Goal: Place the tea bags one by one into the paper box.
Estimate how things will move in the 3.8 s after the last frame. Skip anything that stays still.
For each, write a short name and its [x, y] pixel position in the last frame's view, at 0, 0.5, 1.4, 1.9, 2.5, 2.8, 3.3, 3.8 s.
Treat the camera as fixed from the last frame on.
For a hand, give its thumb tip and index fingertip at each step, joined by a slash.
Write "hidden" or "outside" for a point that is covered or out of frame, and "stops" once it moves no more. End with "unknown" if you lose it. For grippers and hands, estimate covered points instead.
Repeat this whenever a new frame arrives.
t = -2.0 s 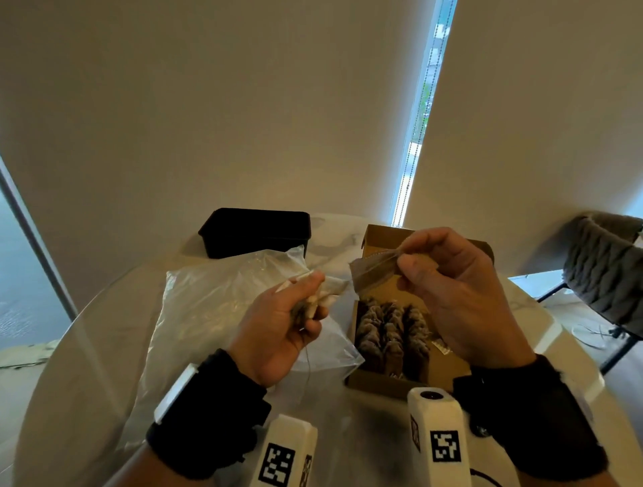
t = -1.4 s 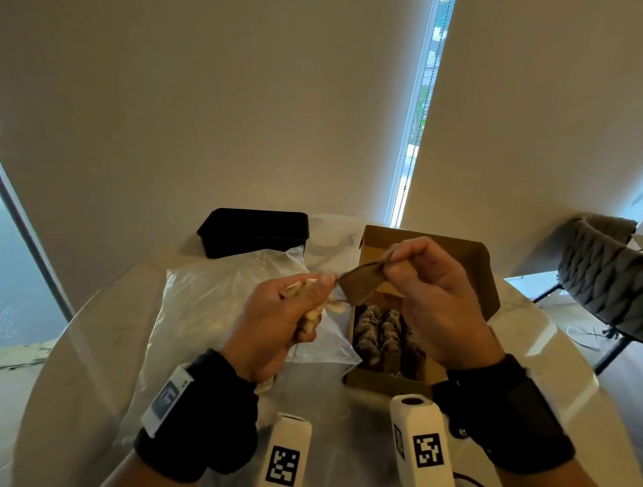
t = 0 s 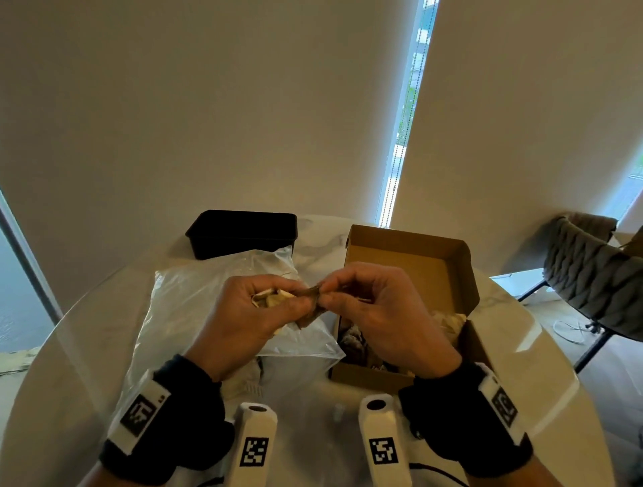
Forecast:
brown tea bag: [310, 301] [426, 302] [402, 356] hidden hidden hidden [396, 359] [396, 359]
bunch of cream tea bags: [274, 298] [269, 299] [271, 301] [276, 308] [268, 309] [278, 315] [278, 316] [287, 325]
cream square tea bag: hidden hidden [292, 309] [313, 304] [346, 288] [320, 293] [321, 289] [330, 296]
left hand: [311, 300]/[313, 294] [294, 284]/[296, 281] [297, 290]/[301, 285] [315, 307]/[310, 265] [303, 291]/[308, 285] [314, 297]/[316, 307] [315, 300]/[315, 309] [320, 306]/[323, 317]
right hand: [320, 299]/[317, 295] [434, 290]/[433, 285] [426, 360]/[399, 372] [317, 311]/[312, 303] [346, 279]/[339, 276] [332, 300]/[326, 274] [344, 285]/[339, 295] [342, 301]/[340, 302]

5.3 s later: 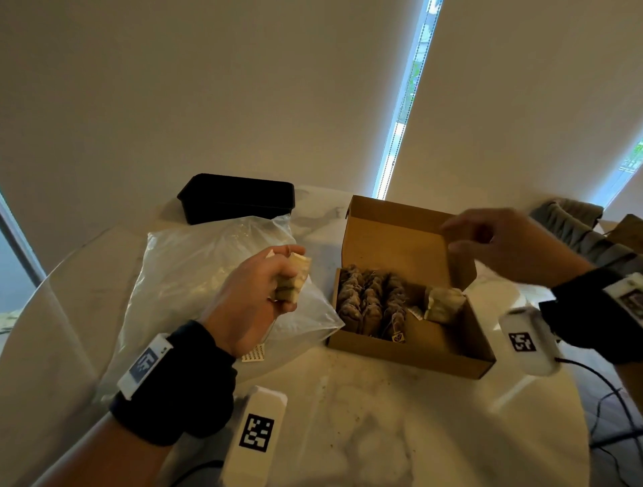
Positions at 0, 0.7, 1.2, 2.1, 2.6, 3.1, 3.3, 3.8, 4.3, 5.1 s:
bunch of cream tea bags: [289, 277] [290, 273] [288, 287] [294, 304] [285, 286] [287, 285] [290, 281] hidden hidden hidden
cream square tea bag: hidden [308, 262] [316, 283] [355, 266] [444, 304] [441, 305] [441, 303] hidden hidden hidden
cream tea bag with white tag: hidden hidden hidden [304, 322] [294, 294] [297, 289] [302, 285] [321, 277] [332, 267] [271, 233]
cream square tea bag: hidden hidden hidden hidden hidden hidden hidden [266, 270] [284, 283] hidden
left hand: [293, 270]/[309, 254] [313, 261]/[322, 253] [327, 291]/[322, 256] [316, 307]/[336, 272] [301, 274]/[310, 257] [298, 277]/[310, 256] [306, 282]/[312, 244] [301, 268]/[302, 238] [321, 280]/[327, 288] [257, 237]/[257, 251]
right hand: [450, 247]/[438, 233] [319, 263]/[315, 269] [324, 267]/[323, 270] [360, 256]/[360, 263] [443, 298]/[448, 300] [437, 314]/[442, 289] [430, 303]/[439, 281] [326, 267]/[325, 272] [336, 276]/[328, 263] [402, 296]/[390, 301]

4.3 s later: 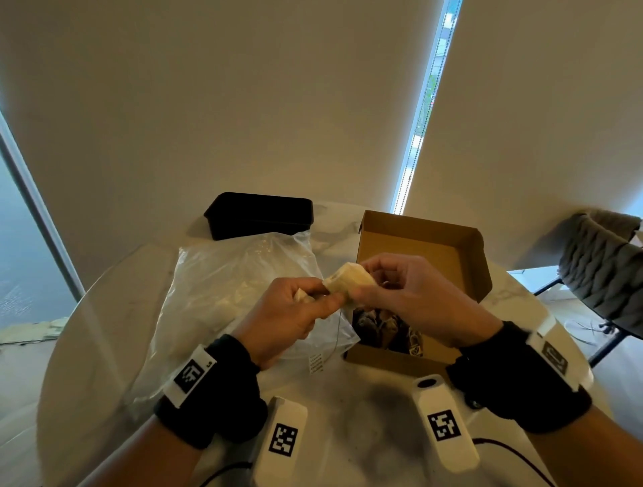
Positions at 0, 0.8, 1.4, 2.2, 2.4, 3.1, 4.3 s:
cream tea bag with white tag: [349, 281] [291, 249] [328, 274] [460, 320] [457, 325] hidden hidden
cream square tea bag: [302, 296] hidden hidden [310, 289] [322, 292] [335, 307] [353, 292]
left hand: [338, 294]/[344, 302] [278, 252]/[277, 266] [316, 277]/[320, 283] [308, 284]/[316, 250] [320, 288]/[322, 257] [338, 291]/[334, 247] [351, 291]/[345, 264]
right hand: [352, 291]/[345, 278] [418, 311]/[406, 316] [338, 280]/[336, 277] [459, 315]/[437, 296] [448, 328]/[426, 314] [354, 286]/[345, 271] [384, 291]/[371, 290]

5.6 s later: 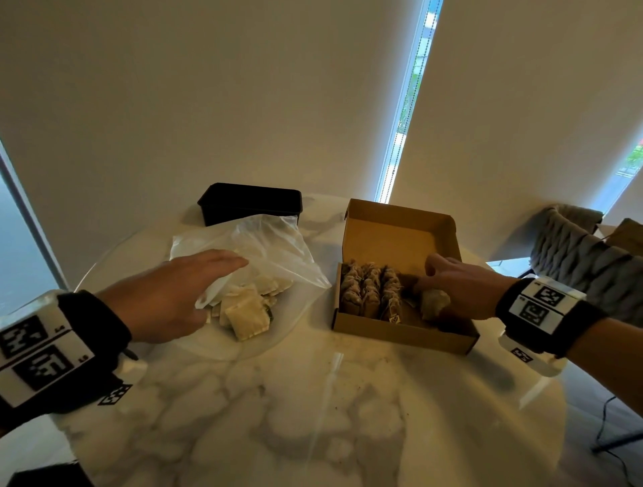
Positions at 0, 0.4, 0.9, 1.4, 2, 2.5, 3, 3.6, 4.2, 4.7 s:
pale tea bag with green tag: hidden hidden hidden hidden hidden hidden [356, 246] [301, 225] [339, 287] [379, 246]
cream square tea bag: [246, 312] [246, 312] [246, 312] [247, 321] [320, 251] [375, 234] [353, 243] [295, 226] [329, 250] [360, 270]
greenish pyramid tea bag: hidden hidden hidden hidden [305, 235] [332, 227] hidden hidden hidden hidden
clear plastic bag: [251, 276] [250, 277] [246, 272] [241, 269] stops
left hand: [210, 309]/[251, 253] [206, 317]/[245, 237] [207, 315]/[234, 239] [219, 319]/[231, 233] [301, 260]/[299, 216] [328, 218]/[340, 228] [362, 243]/[363, 252] [295, 225]/[304, 214] [334, 288]/[356, 268] [407, 280]/[392, 268]
right hand: [427, 310]/[404, 288] [424, 310]/[412, 305] [275, 320]/[257, 308] [252, 322]/[243, 313] [316, 251]/[313, 243] [385, 239]/[377, 226] [362, 248]/[357, 228] [363, 249]/[359, 222] [368, 161]/[361, 148] [392, 131]/[392, 121]

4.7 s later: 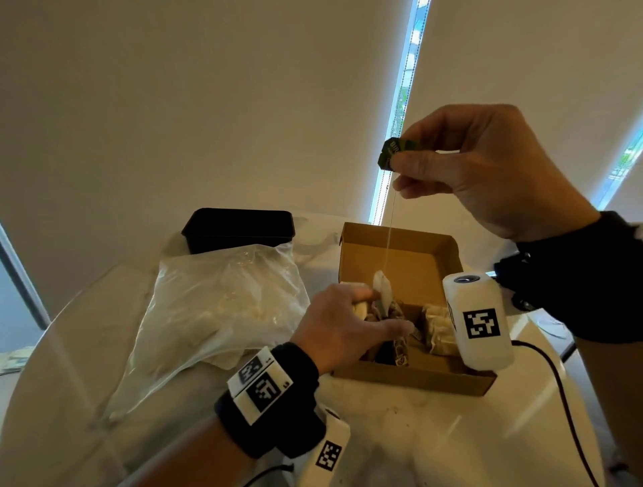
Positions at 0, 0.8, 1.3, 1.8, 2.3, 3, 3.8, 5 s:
pale tea bag with green tag: [382, 292] [372, 316] [410, 312] [414, 314] [409, 301] [412, 306] stops
cream square tea bag: [360, 309] hidden hidden [329, 297] [323, 289] [341, 289] [442, 330] [444, 334]
greenish pyramid tea bag: hidden hidden hidden hidden hidden hidden [306, 318] [320, 302]
left hand: [415, 323]/[395, 305] [393, 308]/[387, 309] [364, 285]/[364, 285] [324, 282]/[344, 271] [320, 280]/[328, 253] [344, 289]/[334, 260] [310, 310]/[331, 270] [328, 305]/[334, 275]
right hand: [391, 160]/[391, 150] [386, 266]/[378, 258] [413, 300]/[408, 299] [410, 307]/[411, 305] [409, 295]/[410, 288] [372, 275]/[364, 274] [436, 319]/[433, 319] [430, 338]/[416, 331]

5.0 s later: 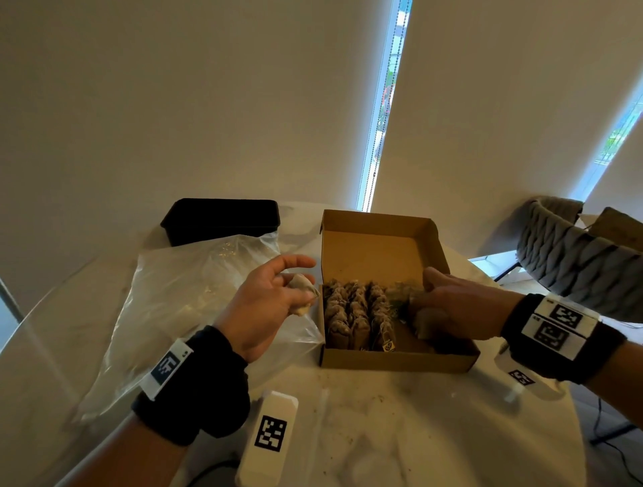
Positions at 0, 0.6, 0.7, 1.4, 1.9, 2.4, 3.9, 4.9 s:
greenish pyramid tea bag: [302, 293] [301, 283] [299, 286] [323, 282] [315, 276] [324, 308] [399, 286] [403, 306]
clear plastic bag: [193, 306] [193, 306] [193, 306] [193, 306] [193, 306] [193, 306] [232, 310] [231, 307]
left hand: [311, 296]/[316, 264] [314, 273]/[303, 245] [312, 274]/[303, 248] [316, 279]/[312, 254] [310, 275]/[307, 257] [322, 302]/[330, 286] [178, 349]/[232, 285] [157, 344]/[201, 320]
right hand: [416, 325]/[403, 319] [314, 277]/[310, 274] [322, 275]/[321, 279] [333, 252]/[329, 244] [331, 271]/[328, 259] [350, 301]/[332, 293] [398, 293]/[395, 290] [413, 303]/[394, 305]

